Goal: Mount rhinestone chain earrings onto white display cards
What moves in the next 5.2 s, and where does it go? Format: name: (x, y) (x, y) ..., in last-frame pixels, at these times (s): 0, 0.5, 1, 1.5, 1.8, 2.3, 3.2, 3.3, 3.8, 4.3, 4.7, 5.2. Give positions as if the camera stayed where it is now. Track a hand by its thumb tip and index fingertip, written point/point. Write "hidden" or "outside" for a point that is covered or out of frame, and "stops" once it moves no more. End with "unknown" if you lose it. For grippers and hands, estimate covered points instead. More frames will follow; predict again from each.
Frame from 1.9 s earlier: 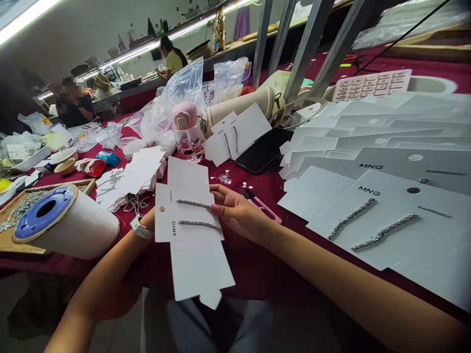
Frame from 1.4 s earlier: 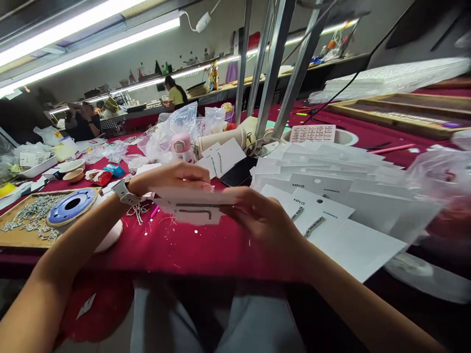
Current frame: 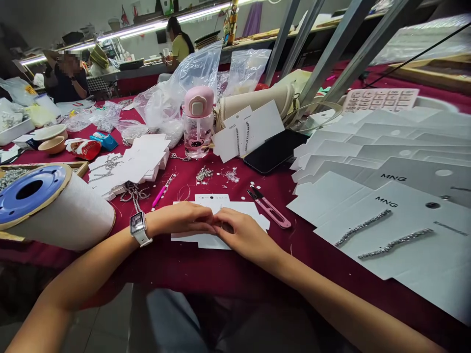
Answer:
left hand: (214, 235)/(208, 226) (209, 230)/(209, 228) (211, 229)/(210, 228) (211, 230)/(210, 228) (213, 230)/(209, 228) (214, 230)/(207, 227) (215, 229)/(210, 229) (215, 229)/(210, 229) (215, 227)/(210, 229) (213, 226)/(210, 230) stops
right hand: (214, 226)/(213, 231) (213, 228)/(210, 230) (215, 227)/(211, 229) (215, 227)/(212, 229) (213, 227)/(211, 230) (210, 228)/(209, 230) (214, 224)/(212, 228) (214, 225)/(212, 228) (212, 224)/(214, 228) (212, 223)/(213, 225) stops

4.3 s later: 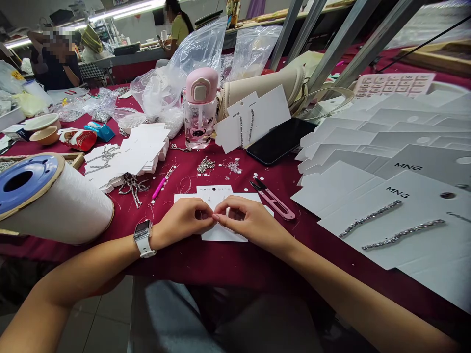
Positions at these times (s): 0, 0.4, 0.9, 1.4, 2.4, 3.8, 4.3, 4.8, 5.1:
left hand: (215, 218)/(211, 222) (214, 218)/(210, 221) (214, 216)/(213, 216) (216, 213)/(212, 215) (216, 214)/(216, 206) (216, 220)/(211, 218) stops
right hand: (214, 215)/(215, 217) (214, 214)/(213, 216) (220, 213)/(215, 214) (217, 218)/(216, 215) (210, 217)/(210, 218) (211, 216)/(212, 218) (214, 210)/(216, 207) (215, 216)/(211, 212) (219, 214)/(213, 214)

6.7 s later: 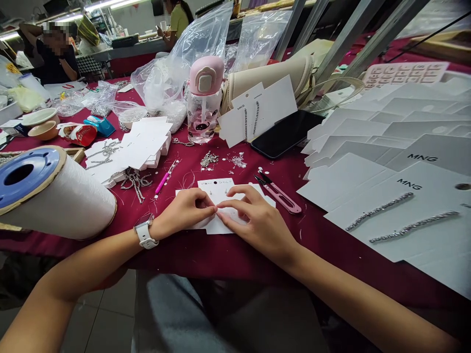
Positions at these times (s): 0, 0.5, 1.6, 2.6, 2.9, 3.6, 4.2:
left hand: (217, 209)/(213, 212) (221, 208)/(213, 212) (213, 207)/(212, 212) (208, 214)/(203, 216) (221, 211)/(218, 213) stops
right hand: (221, 212)/(217, 208) (219, 212)/(215, 211) (216, 210)/(215, 212) (230, 213)/(234, 219) (225, 209)/(226, 212) (223, 207)/(221, 210) (223, 208)/(221, 210)

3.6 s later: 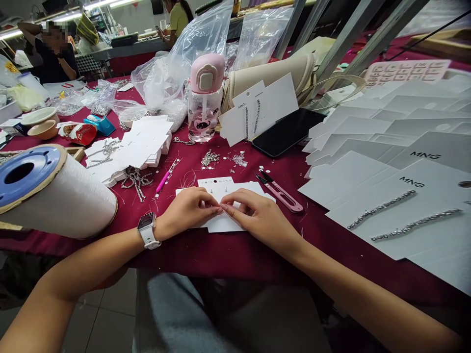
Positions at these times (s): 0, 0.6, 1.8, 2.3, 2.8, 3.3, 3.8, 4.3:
left hand: (223, 209)/(219, 210) (219, 209)/(216, 211) (216, 207)/(216, 211) stops

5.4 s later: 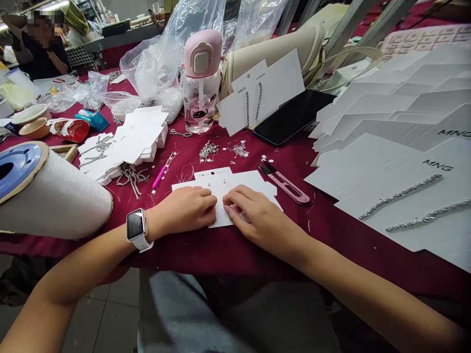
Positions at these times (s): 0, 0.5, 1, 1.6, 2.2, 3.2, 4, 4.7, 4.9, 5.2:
white display card with rhinestone earrings: (222, 197) (222, 201) (219, 205) (217, 205) (225, 205) (217, 203) stops
left hand: (213, 210)/(205, 213) (209, 206)/(200, 208) (208, 207)/(199, 209) (207, 204)/(197, 208) (211, 209)/(203, 206) (227, 208)/(223, 204) stops
right hand: (227, 207)/(224, 211) (227, 216)/(221, 223) (230, 228)/(224, 236) (227, 229)/(222, 236) (273, 187)/(277, 177) (244, 210)/(236, 213) (230, 212)/(232, 214) (240, 211)/(232, 214) (235, 211)/(229, 209) (241, 214)/(228, 210)

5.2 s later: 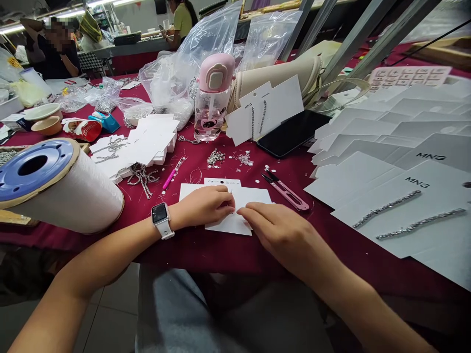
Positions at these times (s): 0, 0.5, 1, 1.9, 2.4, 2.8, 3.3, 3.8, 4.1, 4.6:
right hand: (250, 216)/(237, 212) (242, 212)/(229, 211) (250, 211)/(242, 212) (247, 220)/(239, 220) (233, 215)/(239, 214) (247, 217)/(239, 218) (243, 217)/(239, 220) (242, 217)/(242, 222) (243, 218)/(241, 222) (241, 225)/(241, 230)

